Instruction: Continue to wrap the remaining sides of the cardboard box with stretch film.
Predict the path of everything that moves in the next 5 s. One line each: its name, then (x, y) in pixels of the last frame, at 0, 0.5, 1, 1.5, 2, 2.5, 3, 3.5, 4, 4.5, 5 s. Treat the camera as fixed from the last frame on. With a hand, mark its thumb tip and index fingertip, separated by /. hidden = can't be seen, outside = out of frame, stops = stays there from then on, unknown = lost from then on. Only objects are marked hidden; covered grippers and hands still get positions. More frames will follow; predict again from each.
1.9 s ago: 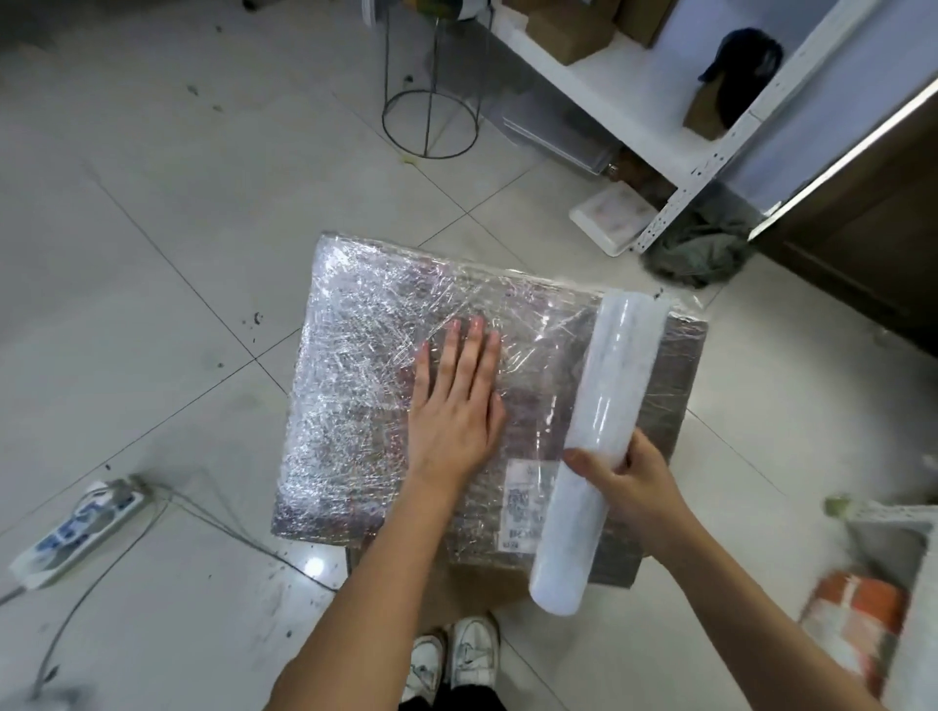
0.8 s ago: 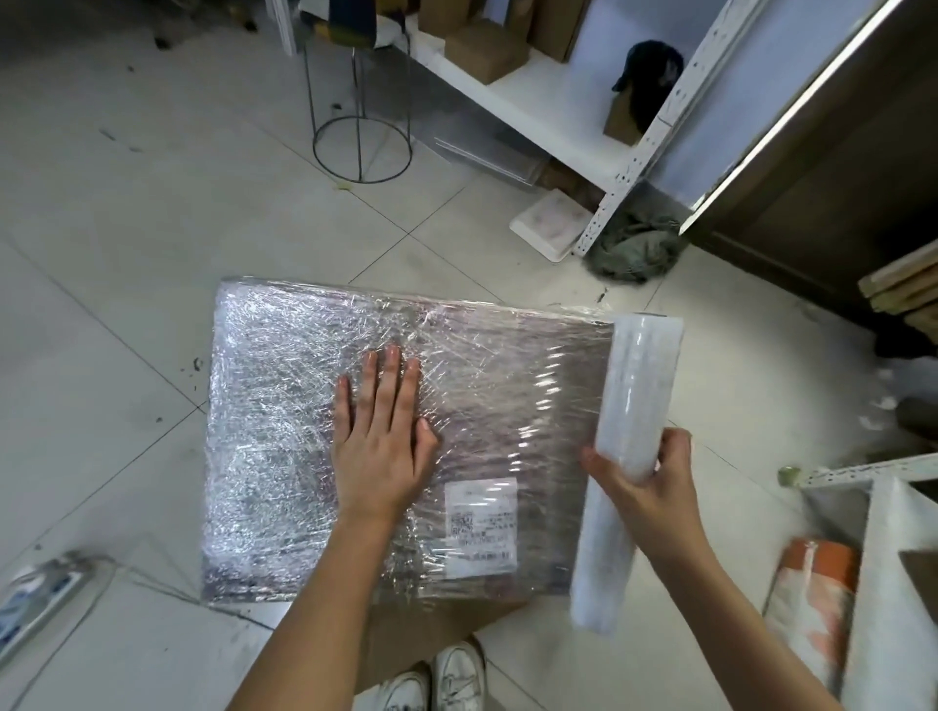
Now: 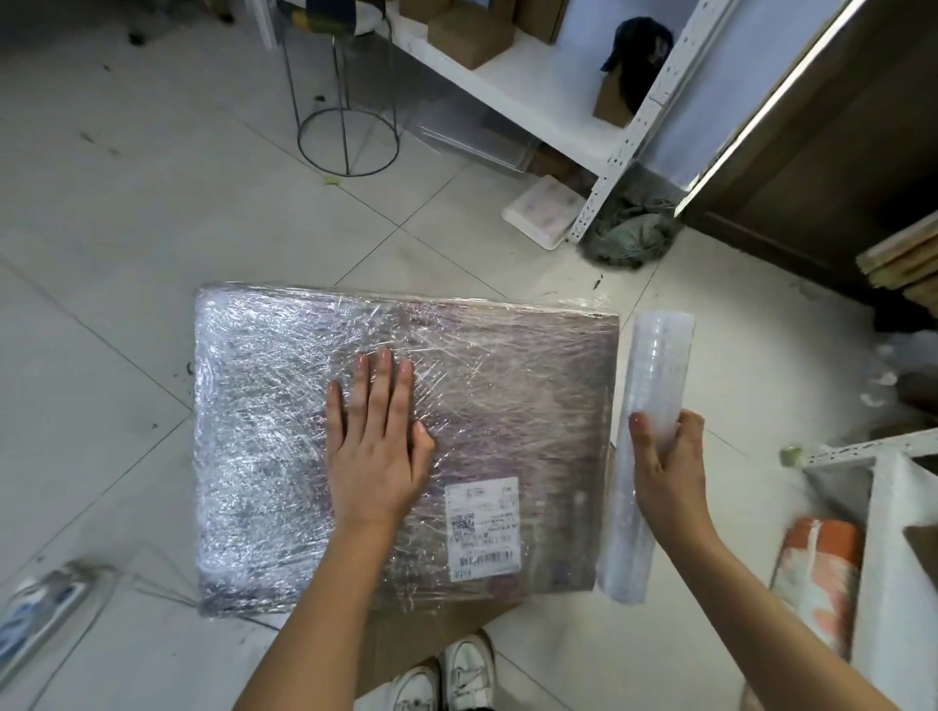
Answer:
printed cardboard box wrapped in film: (403, 447) (406, 454) (402, 456) (404, 455) (416, 457) (434, 457) (416, 456) (426, 458) (479, 454) (548, 413) (538, 420)
roll of stretch film: (646, 454) (628, 462) (628, 464) (625, 462) (624, 459) (623, 459) (624, 469) (635, 461) (708, 408) (688, 429) (646, 412)
left hand: (416, 413)/(392, 357) (418, 426)/(392, 365) (535, 383)/(523, 320) (612, 398)/(598, 330) (487, 435)/(446, 387) (589, 486)/(584, 425) (434, 526)/(380, 500) (541, 459)/(481, 422) (574, 425)/(484, 402) (580, 345)/(473, 340) (567, 348)/(430, 361)
right hand: (634, 413)/(653, 419) (643, 402)/(622, 415) (645, 411)/(626, 432) (643, 407)/(623, 427) (643, 403)/(622, 420) (642, 403)/(626, 422) (626, 436)/(588, 434) (622, 436)/(599, 424) (656, 370)/(662, 348) (653, 414)/(668, 364) (622, 457)/(616, 374)

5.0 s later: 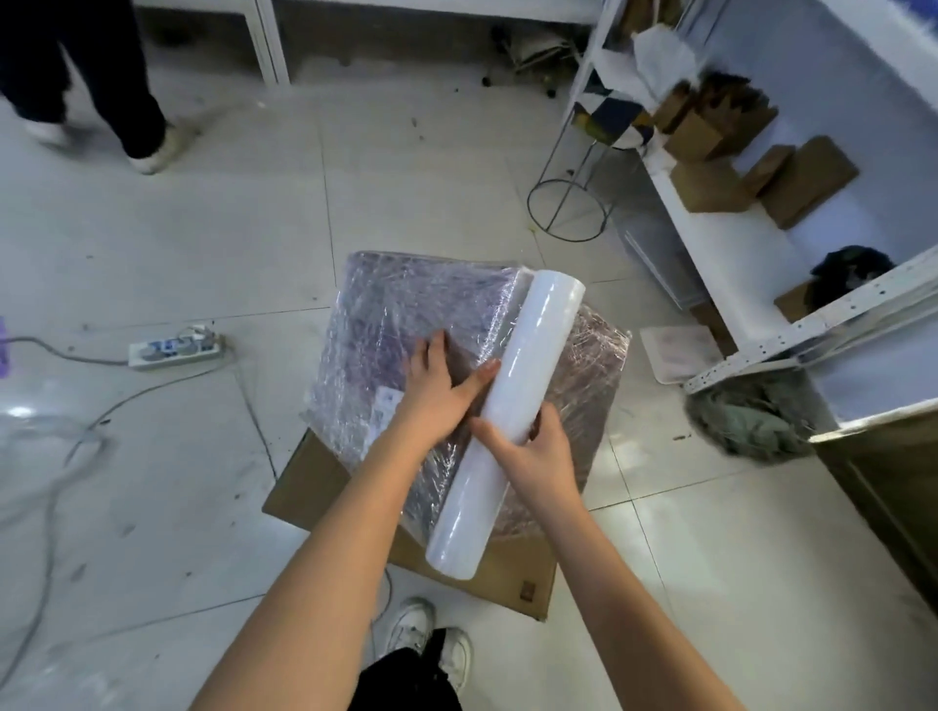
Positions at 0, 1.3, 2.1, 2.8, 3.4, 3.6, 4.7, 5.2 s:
printed cardboard box wrapped in film: (462, 393) (463, 410) (417, 422) (399, 429) (415, 424) (416, 420) (426, 416) (443, 431)
roll of stretch film: (507, 421) (470, 429) (344, 495) (340, 503) (363, 499) (376, 490) (447, 404) (461, 418)
left hand: (496, 361)/(437, 327) (435, 386)/(374, 365) (292, 457)/(267, 440) (285, 476)/(277, 456) (280, 458)/(251, 450) (281, 470)/(260, 449) (294, 453)/(270, 450) (398, 447)/(342, 436)
right hand: (468, 420)/(515, 398) (431, 455)/(476, 412) (315, 540)/(353, 474) (310, 556)/(342, 490) (334, 542)/(352, 476) (350, 534)/(370, 459) (411, 436)/(445, 367) (438, 433)/(455, 386)

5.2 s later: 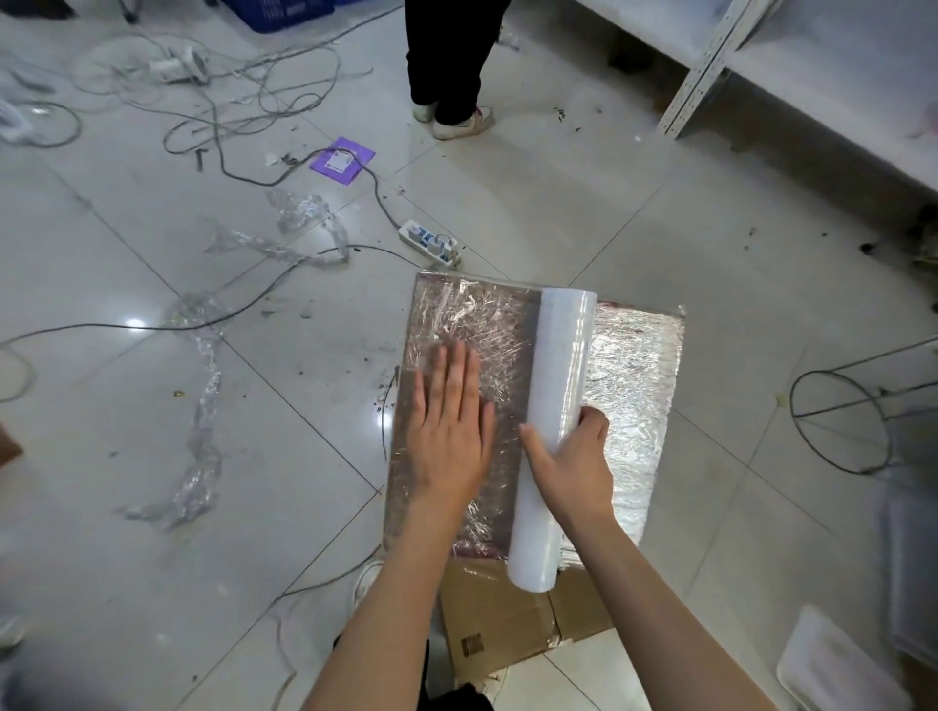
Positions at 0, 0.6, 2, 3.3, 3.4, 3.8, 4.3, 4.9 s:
printed cardboard box wrapped in film: (528, 422) (522, 409) (527, 384) (519, 411) (519, 405) (524, 397) (522, 397) (517, 407)
roll of stretch film: (551, 437) (544, 422) (567, 397) (554, 430) (574, 428) (616, 424) (648, 420) (643, 440)
left hand: (485, 396)/(459, 344) (474, 418)/(458, 364) (513, 399)/(502, 356) (505, 470)/(505, 418) (507, 467)/(511, 411) (516, 443)/(515, 400) (518, 445)/(516, 399) (570, 378)/(557, 339)
right hand: (523, 425)/(573, 410) (516, 432)/(551, 414) (519, 403)/(586, 387) (520, 444)/(556, 422) (533, 443)/(580, 420) (572, 406)/(610, 405) (601, 400)/(656, 409) (631, 420)/(644, 422)

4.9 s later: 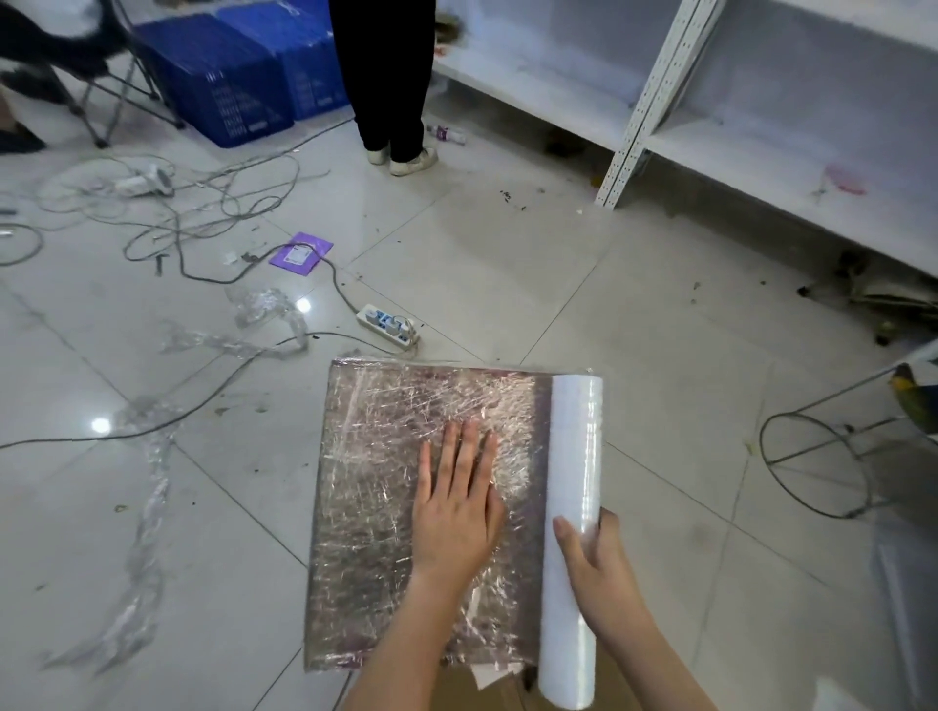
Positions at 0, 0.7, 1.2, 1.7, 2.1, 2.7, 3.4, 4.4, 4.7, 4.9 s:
printed cardboard box wrapped in film: (440, 513) (458, 520) (459, 517) (463, 517) (456, 522) (461, 525) (469, 519) (443, 537) (459, 575) (457, 583)
roll of stretch film: (572, 538) (615, 540) (614, 540) (617, 536) (610, 543) (637, 536) (617, 522) (623, 535) (617, 554) (620, 587)
left hand: (491, 477)/(479, 434) (497, 485)/(484, 440) (466, 374)/(437, 374) (431, 357)/(391, 360) (354, 348)/(344, 338) (538, 414)/(510, 393) (555, 414)/(529, 379) (589, 654)/(595, 597) (591, 514)/(557, 437) (610, 486)/(562, 427)
right hand: (556, 518)/(572, 517) (578, 516)/(613, 503) (594, 515)/(607, 507) (596, 513)/(610, 503) (593, 522)/(598, 510) (601, 530)/(643, 515) (633, 457)/(600, 466) (635, 486)/(622, 478) (629, 506)/(593, 507) (605, 560)/(593, 531)

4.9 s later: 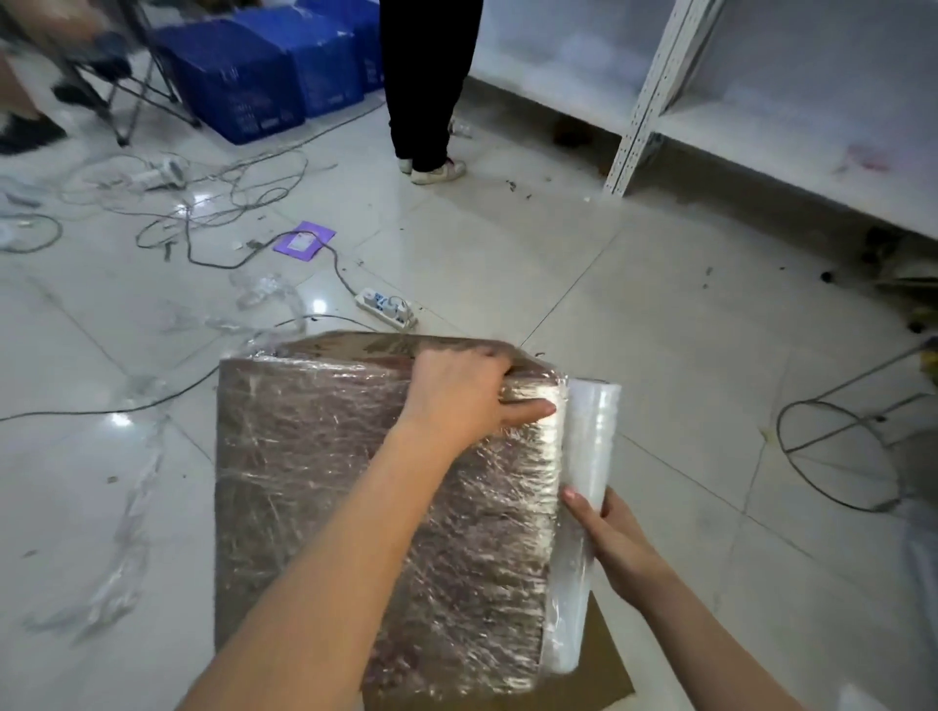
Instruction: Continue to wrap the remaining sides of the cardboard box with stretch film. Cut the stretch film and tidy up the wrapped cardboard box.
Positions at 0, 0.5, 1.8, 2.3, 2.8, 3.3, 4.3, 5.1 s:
printed cardboard box wrapped in film: (388, 506) (403, 485) (435, 439) (441, 446) (431, 454) (438, 449) (432, 440) (431, 438)
roll of stretch film: (577, 525) (582, 487) (593, 506) (598, 500) (598, 500) (601, 502) (600, 499) (610, 493)
black utility knife: (513, 626) (513, 626) (513, 626) (513, 626) (511, 604) (580, 617) (633, 615) (645, 582)
left hand: (558, 402)/(516, 350) (565, 398)/(510, 352) (611, 524)/(595, 470) (624, 514)/(611, 475) (625, 522)/(610, 471) (611, 509)/(599, 499) (616, 513)/(608, 491) (607, 491)/(618, 481)
right hand: (554, 488)/(556, 473) (567, 476)/(557, 447) (565, 537)/(560, 503) (534, 623)/(532, 625) (510, 625)/(519, 616) (569, 635)/(578, 636) (640, 604)/(603, 596) (644, 597)/(654, 628)

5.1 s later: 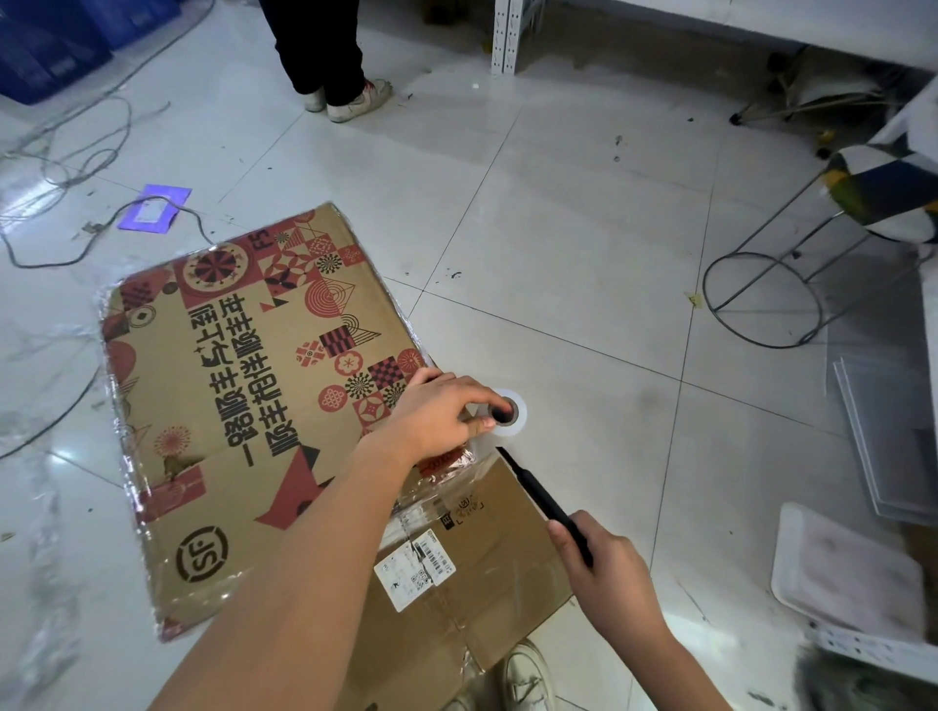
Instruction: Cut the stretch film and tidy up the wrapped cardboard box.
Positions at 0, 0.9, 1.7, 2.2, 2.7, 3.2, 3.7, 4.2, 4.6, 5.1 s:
black utility knife: (547, 506) (527, 473) (523, 467) (530, 474) (520, 496) (546, 517) (548, 529) (541, 515) (542, 520) (534, 514)
right hand: (548, 522)/(567, 548) (524, 476)/(552, 493) (524, 461)/(549, 471) (533, 480)/(560, 492) (516, 522)/(550, 525) (537, 538)/(573, 546) (547, 543)/(575, 565) (548, 518)/(567, 547) (540, 533)/(562, 551) (538, 530)/(556, 555)

